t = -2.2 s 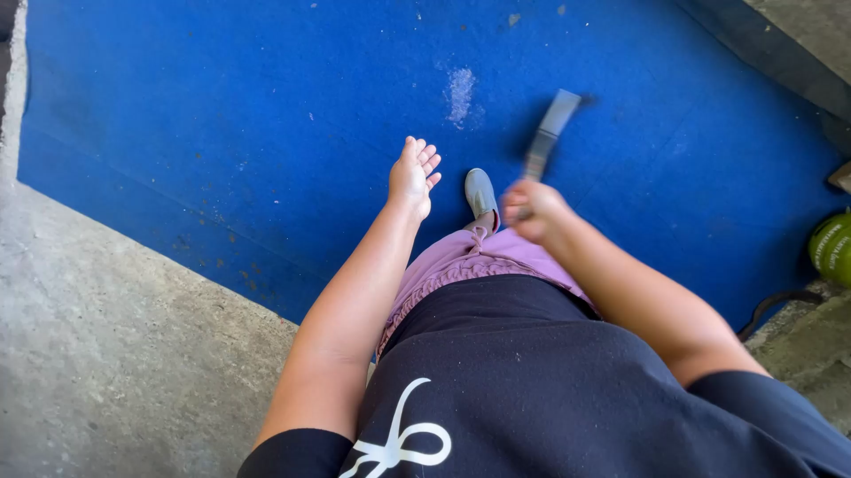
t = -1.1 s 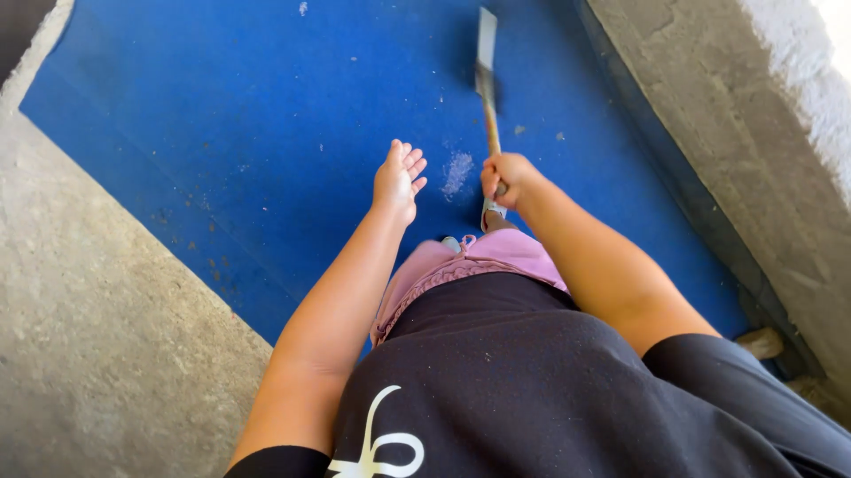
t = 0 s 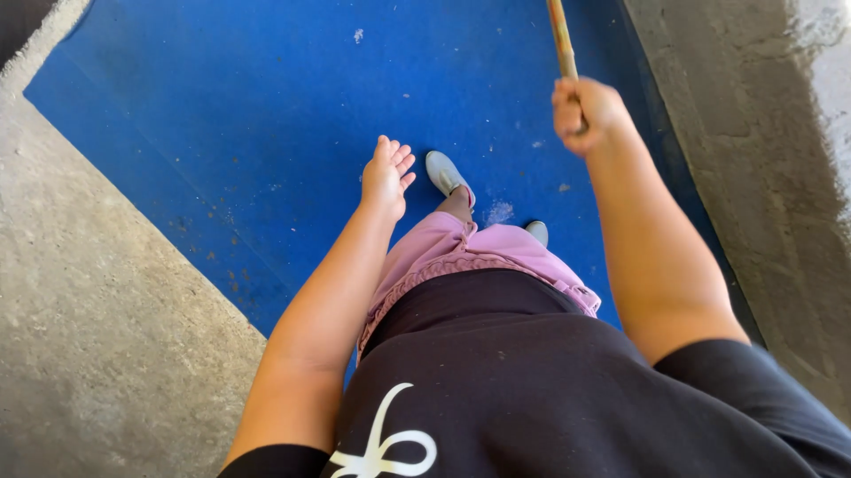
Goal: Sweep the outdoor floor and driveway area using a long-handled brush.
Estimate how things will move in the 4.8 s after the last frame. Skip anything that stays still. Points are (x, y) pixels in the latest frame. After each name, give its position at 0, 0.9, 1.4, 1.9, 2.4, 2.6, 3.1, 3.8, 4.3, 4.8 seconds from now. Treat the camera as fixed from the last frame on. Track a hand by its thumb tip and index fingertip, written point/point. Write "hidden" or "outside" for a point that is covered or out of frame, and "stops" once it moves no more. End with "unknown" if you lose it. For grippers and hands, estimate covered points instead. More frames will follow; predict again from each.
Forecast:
long-handled broom: (560, 29) outside (546, 54) outside outside outside (395, 99) outside outside outside
left hand: (381, 139)/(397, 142) (323, 94)/(347, 101) (302, 42)/(331, 52) outside outside outside (409, 54)/(419, 51) (417, 4)/(427, 20) outside outside
right hand: (560, 82)/(567, 91) (446, 27)/(455, 36) (525, 54)/(540, 58) outside outside outside (452, 45)/(456, 41) outside outside outside

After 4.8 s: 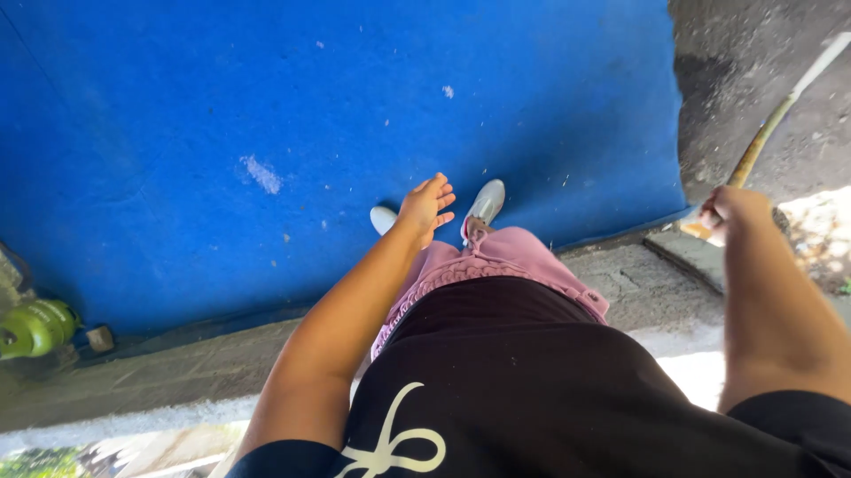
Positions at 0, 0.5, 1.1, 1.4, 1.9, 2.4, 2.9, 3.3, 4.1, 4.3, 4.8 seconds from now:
long-handled broom: (758, 141) (362, 110) (358, 61) outside (234, 43) outside outside outside outside outside outside
left hand: (440, 175)/(444, 177) (440, 139)/(446, 142) (423, 78)/(428, 86) (405, 9)/(409, 7) (305, 50)/(315, 58) outside outside outside outside outside outside
right hand: (707, 192)/(701, 194) (454, 164)/(438, 165) (484, 43)/(486, 54) outside outside outside outside outside outside outside outside

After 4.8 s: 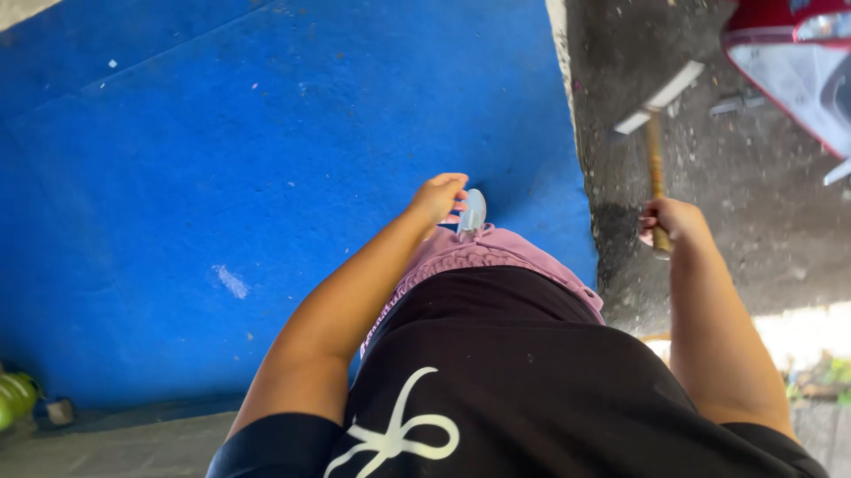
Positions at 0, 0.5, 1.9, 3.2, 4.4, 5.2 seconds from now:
long-handled broom: (656, 162) (269, 130) (282, 15) outside outside outside
left hand: (458, 177)/(464, 177) (325, 152)/(332, 154) (315, 49)/(326, 65) outside outside outside
right hand: (644, 206)/(647, 208) (357, 156)/(356, 151) (348, 65)/(350, 74) (459, 8)/(454, 18) outside outside

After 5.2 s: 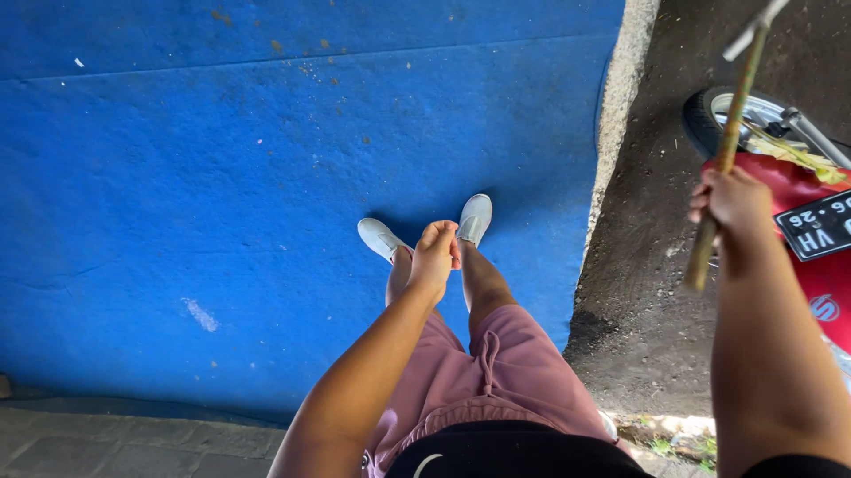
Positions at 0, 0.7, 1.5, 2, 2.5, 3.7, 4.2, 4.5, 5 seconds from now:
long-handled broom: (731, 133) (736, 218) (160, 164) (212, 107) (76, 146) outside outside outside outside
left hand: (451, 223)/(457, 228) (478, 224)/(483, 230) (243, 214)/(255, 210) (272, 160)/(282, 171) (134, 169)/(153, 174) (331, 71)/(346, 87) (331, 13)/(345, 21) outside/(388, 6) (412, 2)/(421, 15)
right hand: (703, 173)/(697, 175) (709, 253)/(707, 252) (297, 166)/(301, 160) (276, 139)/(285, 139) (282, 120)/(292, 123) (323, 15)/(331, 31) (398, 4)/(406, 12) outside (461, 27)/(460, 32)

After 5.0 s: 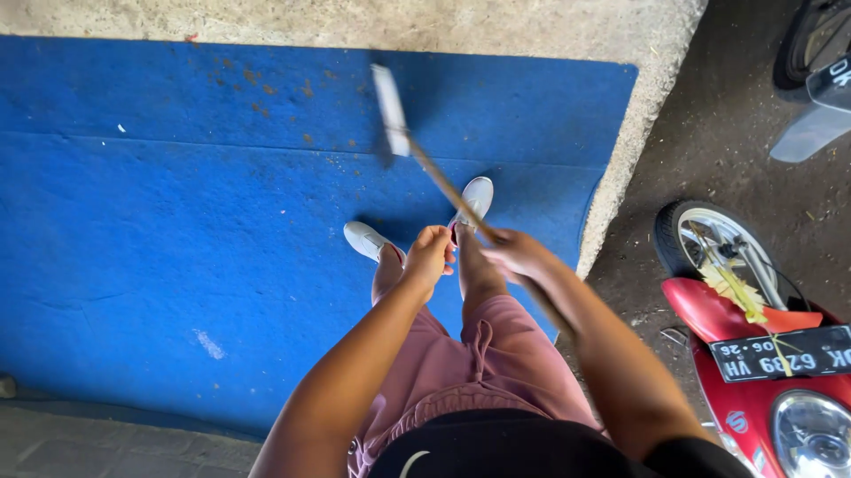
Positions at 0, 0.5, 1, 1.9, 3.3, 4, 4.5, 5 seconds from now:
long-handled broom: (465, 210) (713, 210) (312, 175) outside outside outside outside outside
left hand: (446, 230)/(451, 236) (485, 220)/(489, 226) (321, 175)/(334, 174) (305, 42)/(318, 46) outside outside outside outside
right hand: (481, 251)/(480, 246) (709, 262)/(709, 264) (342, 187)/(337, 187) outside outside outside outside outside

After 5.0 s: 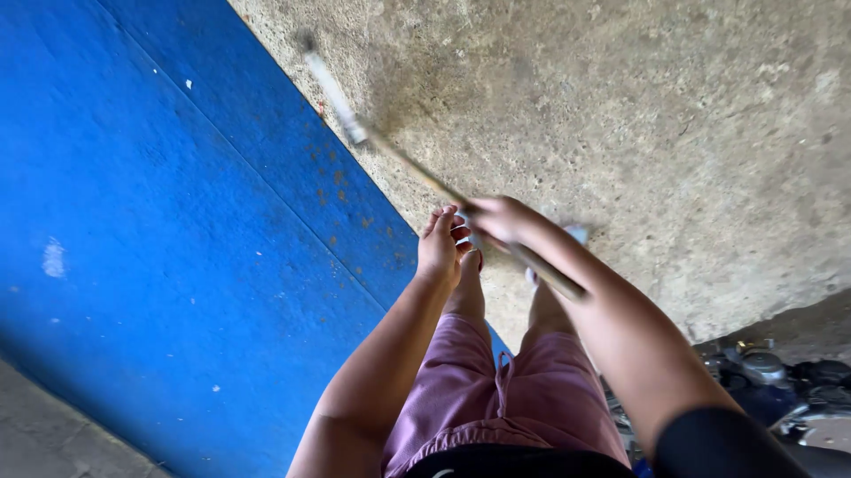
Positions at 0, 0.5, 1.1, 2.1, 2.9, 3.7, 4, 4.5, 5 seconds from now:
long-handled broom: (445, 193) (693, 137) (750, 107) outside outside outside outside outside outside
left hand: (449, 209)/(455, 214) (520, 238)/(522, 241) (716, 248)/(723, 255) (530, 59)/(541, 73) (588, 1)/(588, 23) outside outside outside outside
right hand: (468, 217)/(457, 210) (717, 165)/(719, 180) (713, 199)/(712, 171) (545, 30)/(537, 37) outside outside outside outside outside

